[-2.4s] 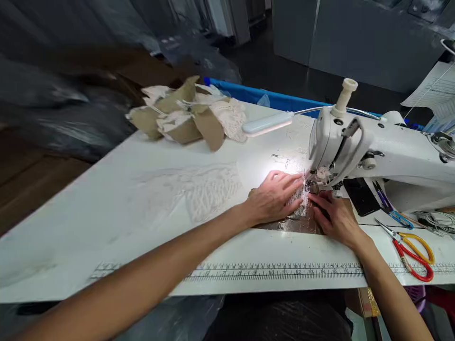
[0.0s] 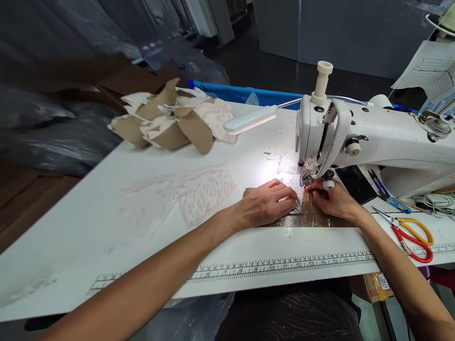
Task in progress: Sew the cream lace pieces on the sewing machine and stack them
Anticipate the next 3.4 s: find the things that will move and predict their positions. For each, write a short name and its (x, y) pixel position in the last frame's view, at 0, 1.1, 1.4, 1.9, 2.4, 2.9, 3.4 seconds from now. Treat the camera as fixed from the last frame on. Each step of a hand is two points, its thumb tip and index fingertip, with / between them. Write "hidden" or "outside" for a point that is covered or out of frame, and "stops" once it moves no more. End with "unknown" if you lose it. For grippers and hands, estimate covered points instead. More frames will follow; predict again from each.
cream lace piece: (291, 189) (290, 187) (288, 186) (286, 184) (284, 181) (283, 178) (282, 171)
left hand: (293, 202)/(293, 207) (289, 212)/(294, 205) (288, 211)/(296, 199) (289, 208)/(298, 194) (292, 205)/(297, 189) (292, 205)/(297, 187) (296, 197)/(295, 176)
right hand: (314, 194)/(305, 191) (307, 200)/(297, 191) (308, 201)/(297, 191) (308, 202)/(297, 190) (316, 186)/(309, 192) (315, 192)/(310, 192) (312, 197)/(309, 192)

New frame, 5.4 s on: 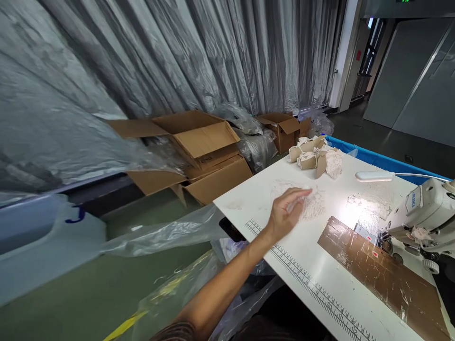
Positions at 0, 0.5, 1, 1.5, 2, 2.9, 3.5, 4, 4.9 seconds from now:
cream lace piece: hidden (338, 272) (353, 304) (369, 271) (366, 267) (368, 264) (371, 264) (376, 266) (356, 253)
left hand: (304, 199)/(314, 195) (345, 263)/(335, 227) (333, 264)/(347, 244) (361, 240)/(359, 241) (345, 201)/(350, 201) (351, 216)/(352, 220) (358, 228)/(358, 231) (369, 242)/(371, 242) (357, 245)/(354, 229)

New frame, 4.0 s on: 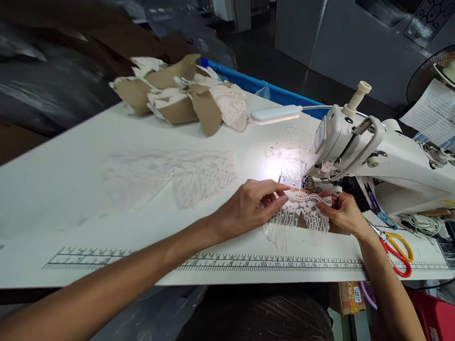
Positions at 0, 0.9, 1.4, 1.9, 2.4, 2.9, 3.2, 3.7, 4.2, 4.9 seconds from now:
cream lace piece: (299, 212) (281, 208) (280, 208) (279, 208) (279, 207) (279, 209) (281, 211) (282, 211) (283, 211) (287, 203)
left hand: (286, 195)/(291, 193) (279, 201)/(276, 185) (284, 201)/(276, 187) (282, 200)/(276, 188) (278, 201)/(276, 188) (278, 195)/(280, 184) (292, 216)/(295, 207) (294, 223)/(294, 204) (289, 222)/(293, 199) (294, 203)/(294, 192)
right hand: (312, 203)/(315, 199) (302, 208)/(293, 197) (304, 210)/(293, 202) (302, 220)/(289, 213) (304, 219)/(290, 212) (305, 220)/(290, 212) (304, 220)/(290, 213) (301, 220)/(290, 213) (301, 220)/(291, 213) (305, 212)/(294, 202)

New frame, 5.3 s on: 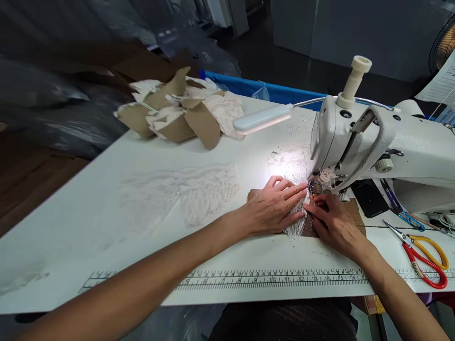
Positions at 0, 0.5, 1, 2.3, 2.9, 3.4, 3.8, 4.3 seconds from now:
cream lace piece: (296, 207) (297, 208) (297, 207) (296, 195) (298, 198) stops
left hand: (304, 212)/(305, 196) (306, 211)/(304, 197) (301, 212)/(304, 205) (294, 183)/(299, 179) (302, 208)/(300, 210) (303, 204)/(302, 207) (305, 212)/(304, 214) (302, 213)/(300, 219)
right hand: (316, 216)/(302, 208) (314, 215)/(304, 208) (315, 214)/(304, 206) (327, 212)/(315, 199) (308, 218)/(305, 206) (314, 217)/(303, 208) (321, 211)/(309, 204) (315, 211)/(305, 200)

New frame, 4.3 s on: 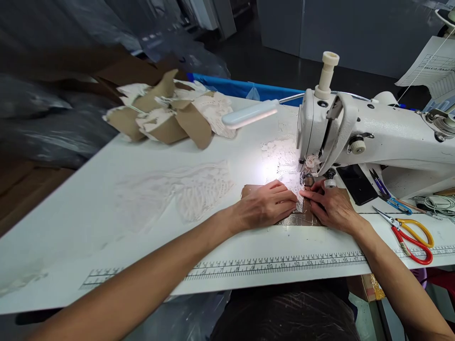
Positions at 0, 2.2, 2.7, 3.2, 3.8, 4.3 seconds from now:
cream lace piece: (292, 191) (288, 186) (287, 185) (285, 183) (285, 182) (281, 180)
left hand: (294, 203)/(293, 209) (289, 206)/(297, 195) (291, 205)/(296, 189) (292, 206)/(294, 189) (293, 205)/(296, 181) (290, 191)/(285, 180)
right hand: (307, 202)/(297, 193) (306, 201)/(297, 189) (311, 196)/(304, 190) (323, 180)/(318, 188) (319, 188)/(319, 193) (317, 188)/(315, 189)

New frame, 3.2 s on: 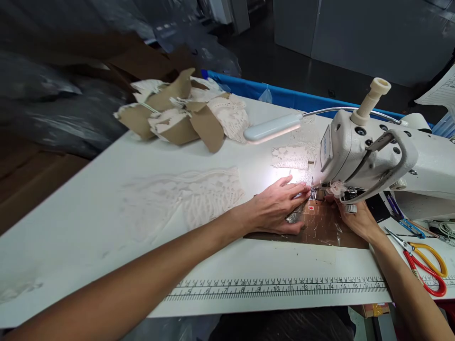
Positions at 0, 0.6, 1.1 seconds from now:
left hand: (303, 221)/(305, 202) (305, 220)/(308, 194) (302, 204)/(296, 192)
right hand: (336, 196)/(330, 203) (332, 204)/(331, 209) (330, 205)/(327, 203)

